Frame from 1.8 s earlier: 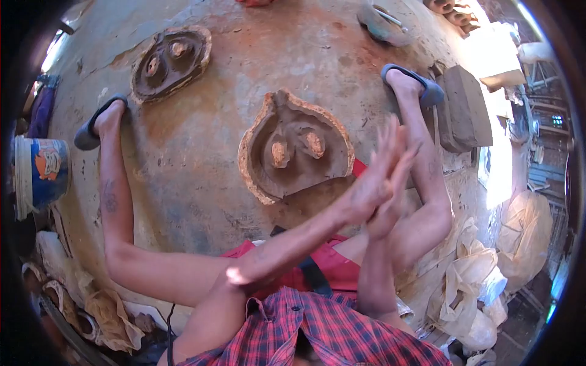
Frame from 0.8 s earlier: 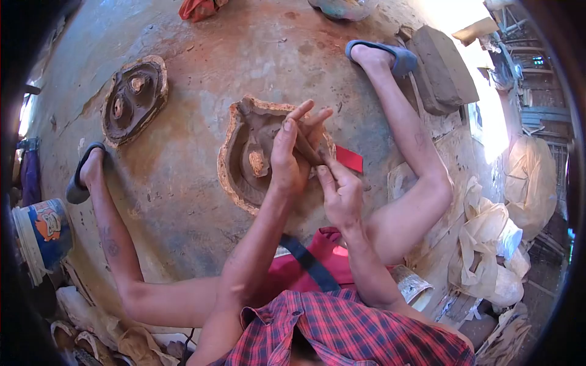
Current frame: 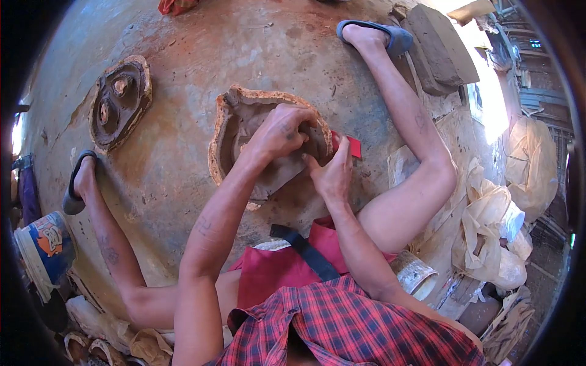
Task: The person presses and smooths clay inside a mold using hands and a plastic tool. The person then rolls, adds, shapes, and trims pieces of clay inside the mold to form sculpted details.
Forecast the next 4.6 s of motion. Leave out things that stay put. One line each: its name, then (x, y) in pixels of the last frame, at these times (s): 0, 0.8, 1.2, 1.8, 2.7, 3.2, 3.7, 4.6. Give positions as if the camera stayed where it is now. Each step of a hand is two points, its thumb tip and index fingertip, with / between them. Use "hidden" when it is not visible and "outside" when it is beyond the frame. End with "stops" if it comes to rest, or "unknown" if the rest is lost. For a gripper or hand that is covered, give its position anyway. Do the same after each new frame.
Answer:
rolled clay coil: (313, 140) (309, 123) (302, 113) (295, 108) hidden hidden hidden hidden
left hand: (304, 138)/(312, 123) (295, 128)/(300, 116) (286, 117)/(286, 107) (283, 113)/(282, 104) (214, 132)/(210, 124) (213, 159)/(209, 149) (213, 159)/(209, 149) (218, 157)/(210, 150)
right hand: (311, 154)/(330, 141) (307, 137)/(326, 125) (306, 129)/(323, 120) (295, 120)/(310, 111) (276, 112)/(290, 97) (271, 110)/(289, 99) (255, 112)/(280, 94) (239, 115)/(272, 92)

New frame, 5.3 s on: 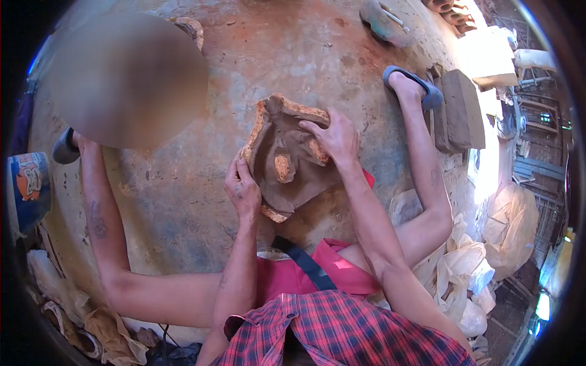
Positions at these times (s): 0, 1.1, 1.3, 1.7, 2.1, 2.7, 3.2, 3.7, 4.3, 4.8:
left hand: (240, 159)/(243, 150) (239, 157)/(243, 150) (240, 158)/(244, 151) (233, 142)/(235, 141) (247, 125)/(255, 118) (242, 140)/(241, 127) (234, 153)/(232, 141) (234, 162)/(240, 151) stops
right hand: (298, 122)/(323, 115) (328, 135)/(346, 139) (333, 141)/(350, 148) (351, 133)/(366, 116) (355, 151)/(319, 134) (338, 218)/(334, 178) (326, 217)/(333, 176) (252, 164)/(282, 137) (290, 225)/(269, 178) (305, 225)/(275, 189)

